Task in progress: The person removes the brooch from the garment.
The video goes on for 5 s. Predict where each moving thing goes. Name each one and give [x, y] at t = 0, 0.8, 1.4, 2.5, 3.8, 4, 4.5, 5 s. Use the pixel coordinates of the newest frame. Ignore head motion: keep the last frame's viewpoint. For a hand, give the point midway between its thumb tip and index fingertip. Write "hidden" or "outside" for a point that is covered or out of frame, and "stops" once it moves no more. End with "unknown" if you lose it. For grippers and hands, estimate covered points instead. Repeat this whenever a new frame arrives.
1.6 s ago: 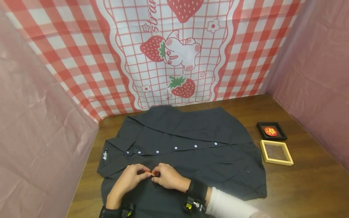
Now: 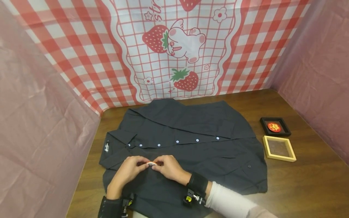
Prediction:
round orange and yellow brooch: [152, 163] [152, 164] [152, 161] [152, 160] [154, 160] [154, 159] [155, 158] [155, 155]
left hand: [153, 163] [152, 163] [153, 161] [153, 160] [156, 159] [156, 158] [156, 156] [156, 153]
right hand: [156, 165] [156, 166] [155, 163] [155, 163] [157, 160] [158, 159] [159, 157] [161, 153]

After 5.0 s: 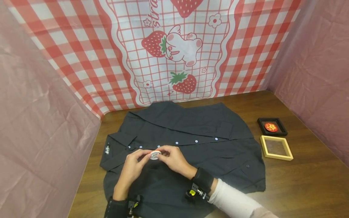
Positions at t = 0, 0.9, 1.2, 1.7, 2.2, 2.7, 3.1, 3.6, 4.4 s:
round orange and yellow brooch: [155, 155] [157, 152] [157, 152] [159, 151] [160, 151] [161, 152] [161, 152] [162, 153] [162, 155]
left hand: [156, 153] [159, 150] [158, 150] [160, 149] [161, 150] [162, 151] [161, 152] [162, 152] [164, 156]

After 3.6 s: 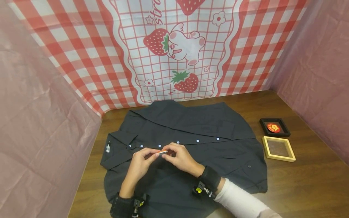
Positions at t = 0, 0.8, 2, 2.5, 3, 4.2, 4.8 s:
round orange and yellow brooch: [163, 153] [164, 155] [166, 158] [166, 155] [167, 156] [176, 148] [180, 147]
left hand: [163, 152] [165, 156] [168, 158] [168, 154] [169, 155] [166, 153] [165, 154]
right hand: [165, 153] [166, 156] [169, 158] [170, 157] [170, 157] [177, 151] [181, 149]

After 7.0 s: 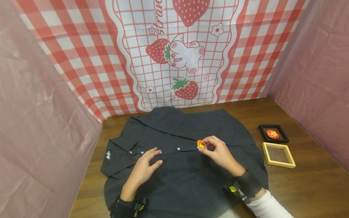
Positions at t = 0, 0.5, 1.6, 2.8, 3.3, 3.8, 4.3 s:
round orange and yellow brooch: [201, 144] [208, 142] [225, 136] [247, 136] [251, 138] [258, 141] [265, 144]
right hand: [202, 146] [209, 144] [226, 137] [248, 137] [253, 139] [258, 143] [265, 146]

